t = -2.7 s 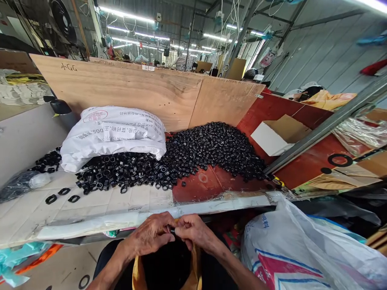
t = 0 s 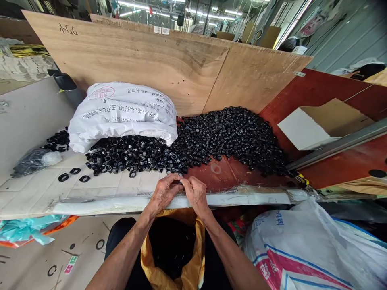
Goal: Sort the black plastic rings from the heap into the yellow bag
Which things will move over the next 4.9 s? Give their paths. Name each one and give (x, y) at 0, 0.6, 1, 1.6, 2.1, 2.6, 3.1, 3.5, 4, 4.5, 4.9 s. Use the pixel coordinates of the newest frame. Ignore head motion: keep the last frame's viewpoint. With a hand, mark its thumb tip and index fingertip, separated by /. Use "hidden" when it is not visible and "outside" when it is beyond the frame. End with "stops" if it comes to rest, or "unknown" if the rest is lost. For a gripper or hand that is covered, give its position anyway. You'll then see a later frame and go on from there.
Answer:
black plastic ring: (178, 182) (180, 181) (181, 181) (179, 182) (176, 197) hidden hidden hidden hidden hidden hidden
black plastic ring: hidden hidden hidden hidden hidden (179, 174) (177, 180) (178, 180) (184, 179) stops
left hand: (182, 185)/(185, 182) (182, 184)/(183, 179) (181, 184)/(182, 179) (182, 186)/(182, 181) (178, 200)/(180, 196) (181, 179)/(180, 173) (178, 183)/(180, 177) (181, 184)/(182, 178) (184, 184)/(184, 178) (185, 185)/(187, 181) (185, 185)/(186, 181)
right hand: (184, 179)/(185, 189) (184, 183)/(182, 178) (184, 181)/(184, 185) (184, 185)/(181, 181) (179, 197)/(178, 197) (197, 168)/(195, 161) (188, 178)/(185, 172) (186, 180)/(186, 177) (187, 182)/(185, 177) (185, 180)/(184, 183) (187, 181)/(184, 184)

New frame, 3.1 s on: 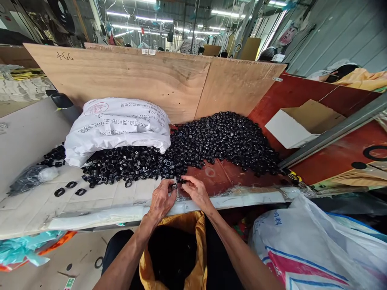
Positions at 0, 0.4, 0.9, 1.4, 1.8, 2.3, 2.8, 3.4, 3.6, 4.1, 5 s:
black plastic ring: (172, 187) (173, 187) (178, 185) (177, 187) (177, 188) (177, 184) (177, 199) hidden hidden hidden hidden
left hand: (173, 190)/(175, 184) (176, 190)/(177, 185) (179, 190)/(178, 185) (179, 191)/(181, 187) (179, 191)/(181, 187) (178, 189)/(178, 185) (175, 202)/(179, 198) (172, 182)/(177, 183) (174, 185)/(178, 181) (173, 183)/(175, 181) (175, 190)/(176, 181)
right hand: (182, 184)/(180, 179) (180, 187)/(181, 183) (181, 189)/(179, 184) (179, 186)/(179, 189) (181, 187)/(179, 191) (180, 189)/(180, 191) (179, 199)/(178, 200) (186, 178)/(182, 175) (188, 178)/(185, 177) (184, 181)/(179, 176) (182, 183)/(181, 179)

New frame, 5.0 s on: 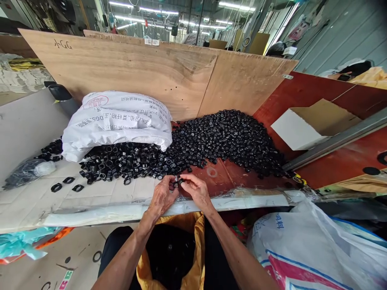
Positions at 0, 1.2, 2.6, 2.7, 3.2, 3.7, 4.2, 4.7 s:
right hand: (183, 183)/(181, 178) (181, 186)/(178, 184) (181, 185)/(179, 183) (182, 186)/(178, 184) (183, 185)/(181, 182) (181, 183)/(179, 181) (181, 184)/(179, 178) (180, 184)/(182, 190)

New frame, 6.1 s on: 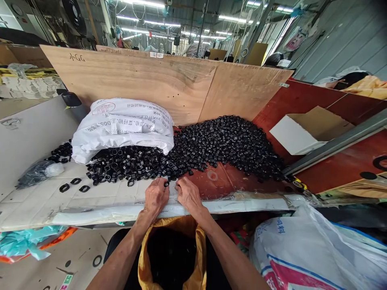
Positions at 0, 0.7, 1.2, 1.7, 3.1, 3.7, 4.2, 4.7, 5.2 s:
black plastic ring: (166, 184) (171, 187) (173, 187) (174, 186) (172, 182) (174, 183) (176, 184) (173, 187) hidden
left hand: (166, 187)/(167, 182) (170, 193)/(172, 184) (173, 190)/(175, 185) (174, 188)/(176, 185) unknown
right hand: (178, 187)/(176, 185) (177, 188)/(174, 184) (177, 187)/(175, 187) (177, 188)/(175, 186) (171, 187)/(172, 179) unknown

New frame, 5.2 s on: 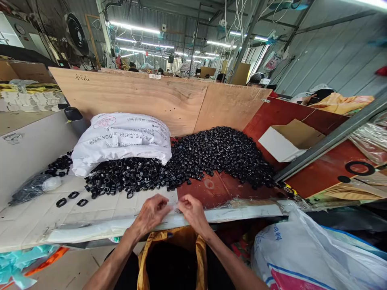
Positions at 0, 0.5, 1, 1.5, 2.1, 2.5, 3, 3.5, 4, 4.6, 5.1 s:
left hand: (170, 207)/(171, 206) (166, 193)/(167, 193) (161, 193)/(163, 188) (168, 196)/(169, 196) (181, 204)/(178, 196) (180, 204)/(179, 199) (176, 204)/(177, 202) (172, 200)/(176, 194) (175, 202)/(174, 193) (177, 201)/(180, 196) (177, 199)/(179, 194)
right hand: (177, 204)/(179, 207) (180, 197)/(175, 192) (186, 196)/(181, 184) (197, 176)/(204, 169) (183, 174)/(187, 169) (194, 191)/(192, 184) (189, 199)/(188, 196) (183, 197)/(181, 194) (178, 199)/(177, 197) stops

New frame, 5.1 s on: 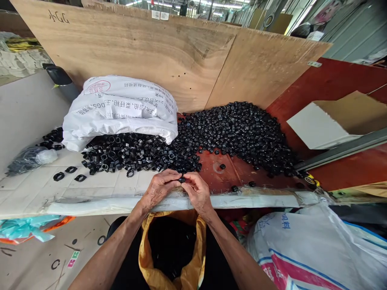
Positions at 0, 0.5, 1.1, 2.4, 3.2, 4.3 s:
black plastic ring: (182, 180) (182, 180) (181, 180) (180, 182) (180, 187) (180, 207)
left hand: (180, 183)/(183, 177) (182, 183)/(183, 177) (182, 184)/(181, 178) (183, 186)/(185, 183) (181, 191)/(180, 186) (181, 212)/(179, 206)
right hand: (184, 183)/(182, 178) (185, 182)/(184, 175) (185, 183)/(182, 182) (182, 176)/(183, 184) (185, 192)/(182, 187) (182, 210)/(181, 212)

